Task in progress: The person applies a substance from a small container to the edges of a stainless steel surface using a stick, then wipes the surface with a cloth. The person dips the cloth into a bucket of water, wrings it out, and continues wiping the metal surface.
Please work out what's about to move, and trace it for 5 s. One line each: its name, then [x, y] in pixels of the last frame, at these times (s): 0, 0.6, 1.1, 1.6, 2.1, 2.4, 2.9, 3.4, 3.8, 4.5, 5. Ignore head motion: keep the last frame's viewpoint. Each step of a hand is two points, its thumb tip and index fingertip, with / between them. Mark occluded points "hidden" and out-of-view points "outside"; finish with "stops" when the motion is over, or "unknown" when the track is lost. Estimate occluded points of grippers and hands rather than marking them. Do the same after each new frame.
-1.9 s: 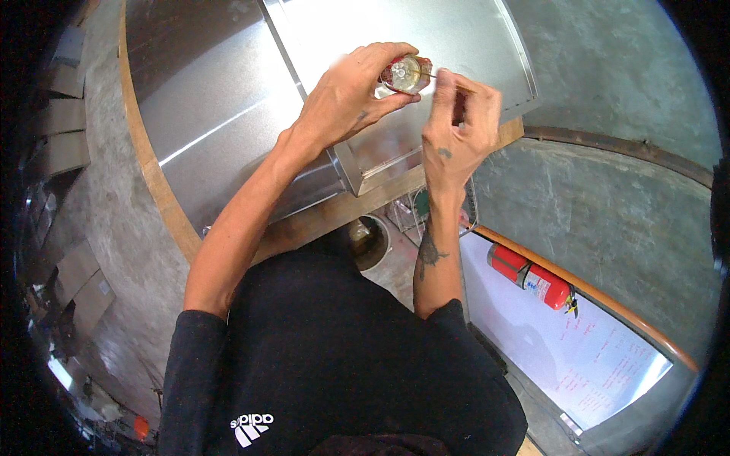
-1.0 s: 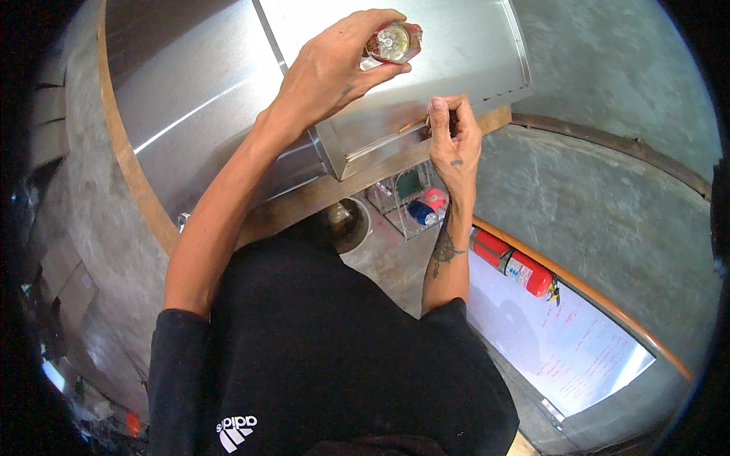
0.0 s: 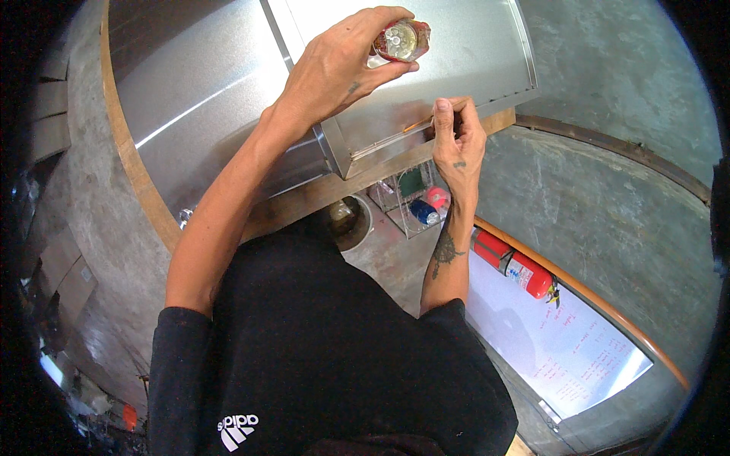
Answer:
thin wooden stick: [427, 121] [437, 52] [488, 91] [451, 112] [449, 113] [449, 114] [473, 101] [427, 47] [501, 85] [469, 109] [468, 109]
right hand: [441, 100]/[437, 113] [447, 49]/[448, 55] [503, 82]/[491, 92] [467, 90]/[459, 104] [465, 91]/[459, 106] [464, 92]/[459, 108] [492, 88]/[480, 97] [439, 42]/[440, 50] [518, 78]/[504, 88] [486, 88]/[482, 106] [485, 89]/[480, 104]

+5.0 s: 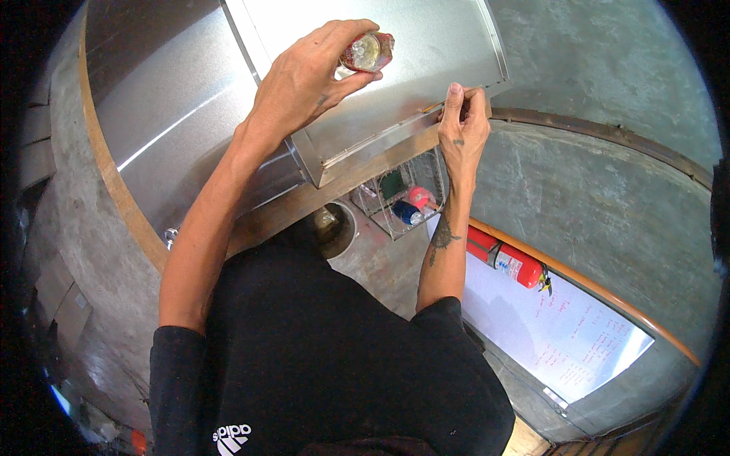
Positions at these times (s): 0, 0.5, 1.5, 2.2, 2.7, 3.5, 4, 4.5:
thin wooden stick: [439, 107] [456, 103] [467, 61] [457, 98] [452, 100] [453, 100] [460, 73] [391, 53]
right hand: [456, 87]/[452, 102] [473, 86]/[464, 100] [484, 59]/[470, 66] [477, 80]/[469, 92] [472, 81]/[466, 96] [472, 81]/[467, 98] [477, 68]/[468, 73] [399, 48]/[400, 51]

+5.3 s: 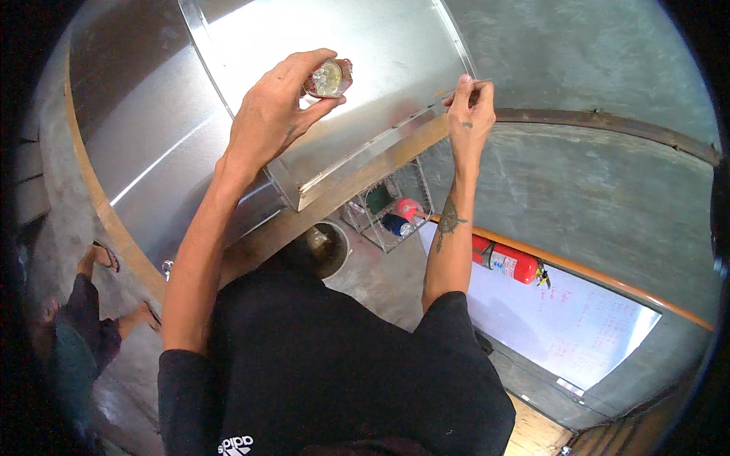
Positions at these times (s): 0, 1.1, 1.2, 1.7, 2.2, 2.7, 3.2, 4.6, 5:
thin wooden stick: [449, 97] [439, 103] [438, 103] [453, 97] [366, 74] [416, 67] [457, 94] [453, 96] [471, 81]
right hand: [466, 76]/[461, 91] [452, 85]/[453, 98] [452, 85]/[453, 98] [465, 83]/[461, 93] [373, 67]/[377, 73] [425, 60]/[422, 68] [472, 75]/[469, 88] [466, 78]/[466, 91] [484, 71]/[476, 81]

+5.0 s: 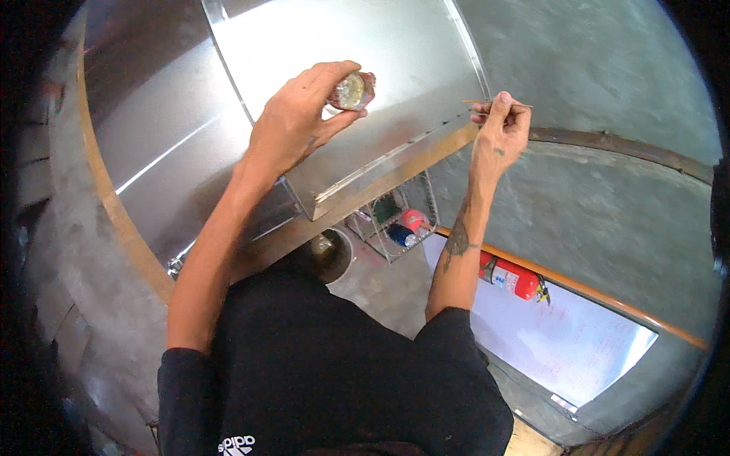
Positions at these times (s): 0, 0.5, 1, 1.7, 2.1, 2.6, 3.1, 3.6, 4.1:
thin wooden stick: [488, 103] [376, 90] [494, 88] [481, 112] [480, 110] [494, 106] [381, 91] [470, 84] [493, 105]
right hand: [501, 94]/[493, 102] [384, 87]/[389, 88] [505, 84]/[496, 90] [493, 99]/[493, 110] [492, 97]/[492, 109] [505, 95]/[501, 106] [387, 89]/[392, 88] [484, 80]/[476, 91] [504, 90]/[505, 98]

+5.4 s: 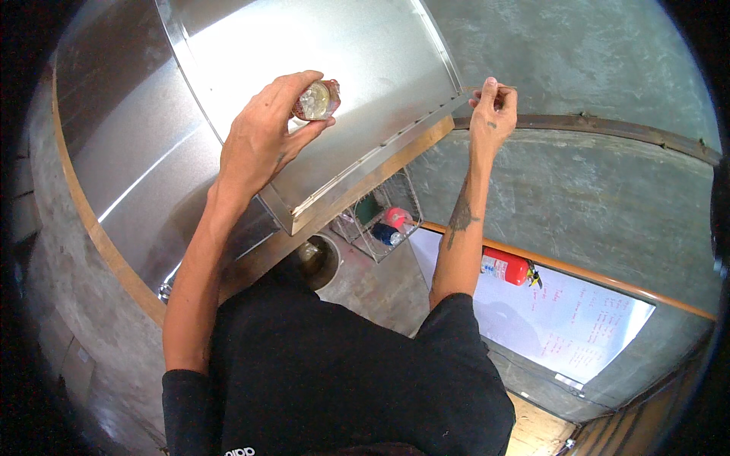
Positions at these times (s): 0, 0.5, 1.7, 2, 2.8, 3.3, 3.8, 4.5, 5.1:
small cut-down red can: [316, 100] [318, 98] [299, 97] [293, 96] stops
thin wooden stick: [479, 90] [351, 101] [481, 106] [475, 101] [472, 100] [468, 98] [472, 111] [465, 110] [476, 104]
left hand: [327, 123]/[318, 78] [328, 121]/[319, 74] [313, 119]/[302, 74] [310, 116]/[298, 72] stops
right hand: [490, 80]/[485, 89] [360, 96]/[365, 98] [494, 105]/[483, 108] [487, 101]/[478, 105] [484, 97]/[475, 101] [482, 96]/[473, 101] [485, 110]/[475, 109] [475, 111]/[466, 110] [489, 105]/[480, 107]

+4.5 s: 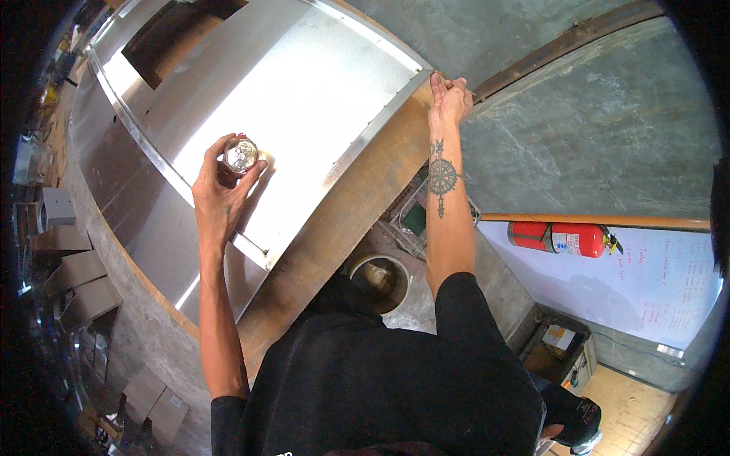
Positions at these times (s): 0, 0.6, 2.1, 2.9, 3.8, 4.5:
thin wooden stick: [452, 82] [451, 71] [442, 69] [252, 143] [428, 70] [425, 69]
right hand: [462, 78]/[454, 82] [462, 65]/[458, 72] [453, 58]/[452, 68] [252, 141]/[260, 131] [433, 50]/[438, 58] [427, 54]/[435, 58]

